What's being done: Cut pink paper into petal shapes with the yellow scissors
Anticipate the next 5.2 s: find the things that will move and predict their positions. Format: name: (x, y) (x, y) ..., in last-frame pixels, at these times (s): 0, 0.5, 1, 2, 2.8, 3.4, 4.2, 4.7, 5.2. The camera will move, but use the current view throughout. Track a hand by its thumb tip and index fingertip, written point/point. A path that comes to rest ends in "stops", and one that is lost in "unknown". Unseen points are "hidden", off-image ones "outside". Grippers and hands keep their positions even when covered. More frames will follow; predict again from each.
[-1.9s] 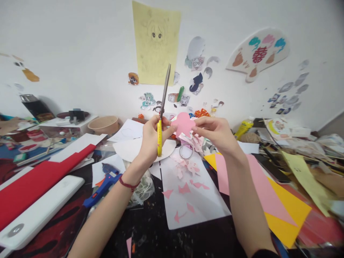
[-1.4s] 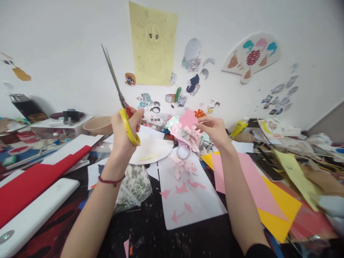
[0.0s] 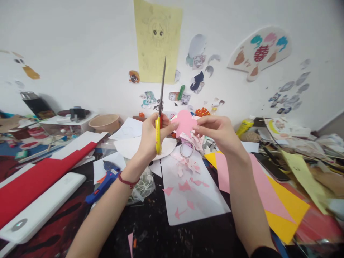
yellow and red handled scissors: (160, 115) (160, 115) (155, 112) (160, 115) (162, 118) (150, 113) (149, 114) (145, 111) (143, 121)
pink paper flower cutout: (185, 123) (183, 123) (182, 120) (185, 125) (185, 124) (171, 118) (171, 116) (168, 114) (171, 124)
pink paper flower cutout: hidden hidden hidden hidden (188, 125) (189, 121) (195, 114) (200, 113) (193, 130)
left hand: (181, 123)/(168, 124) (180, 124)/(166, 122) (176, 122)/(164, 122) (180, 124)/(169, 125) (177, 126)/(169, 126) (167, 119)/(159, 120) (167, 116)/(157, 119) (164, 115)/(152, 117) (165, 125)/(153, 127)
right hand: (193, 128)/(194, 128) (187, 128)/(189, 129) (192, 127)/(191, 120) (194, 132)/(194, 122) (197, 129)/(198, 131) (197, 125)/(197, 127) (204, 119)/(203, 121) (212, 119)/(211, 120) (201, 135)/(199, 140)

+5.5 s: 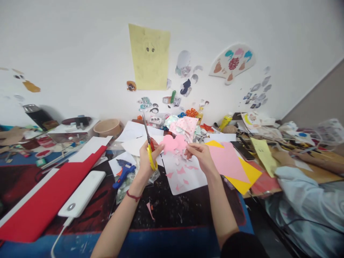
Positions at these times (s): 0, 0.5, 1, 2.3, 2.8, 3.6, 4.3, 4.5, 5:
yellow and red handled scissors: (149, 145) (166, 140) (167, 148) (170, 172) (171, 176) stops
pink paper flower cutout: (169, 143) (179, 145) (179, 151) (211, 173) (209, 172) (207, 177) (216, 169) hidden hidden
pale pink patterned fabric piece: (182, 155) (182, 155) (182, 155) (182, 155) (184, 153) (180, 150) (190, 155) (192, 157) (192, 147)
left hand: (166, 144)/(157, 146) (176, 145)/(170, 144) (174, 152)/(168, 152) (170, 177)/(166, 175) (184, 157)/(179, 155) (181, 151)/(178, 154) (187, 158)/(189, 158) (191, 166)/(193, 165) (188, 152)/(187, 156)
right hand: (187, 146)/(186, 150) (186, 146)/(184, 149) (185, 152)/(184, 155) (215, 178)/(215, 179) (214, 177)/(213, 178) (213, 182)/(212, 182) (222, 169)/(225, 168) (209, 161)/(201, 167) (198, 144)/(198, 152)

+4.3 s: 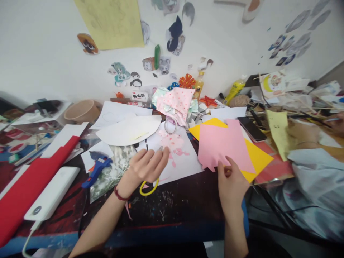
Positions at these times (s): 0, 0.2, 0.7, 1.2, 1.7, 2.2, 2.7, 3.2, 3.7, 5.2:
pale pink patterned fabric piece: (173, 145) (174, 150) (174, 132) (176, 130) (176, 130) (176, 131) (177, 131) (177, 130) (178, 131) (171, 131)
left hand: (165, 154)/(169, 154) (168, 166)/(172, 164) (167, 146)/(167, 150) (174, 141)/(173, 145) (174, 139)/(173, 143) (175, 140)/(173, 143) (170, 138)/(170, 138) (171, 139)/(171, 138) (170, 138)/(170, 138) (172, 135)/(168, 136)
right hand: (217, 161)/(222, 157) (196, 157)/(187, 163) (181, 134)/(181, 144) (183, 131)/(183, 142) (181, 134)/(180, 143) (181, 134)/(180, 143) (182, 136)/(181, 143) (182, 137)/(182, 144) (183, 137)/(182, 143) (176, 138)/(176, 147)

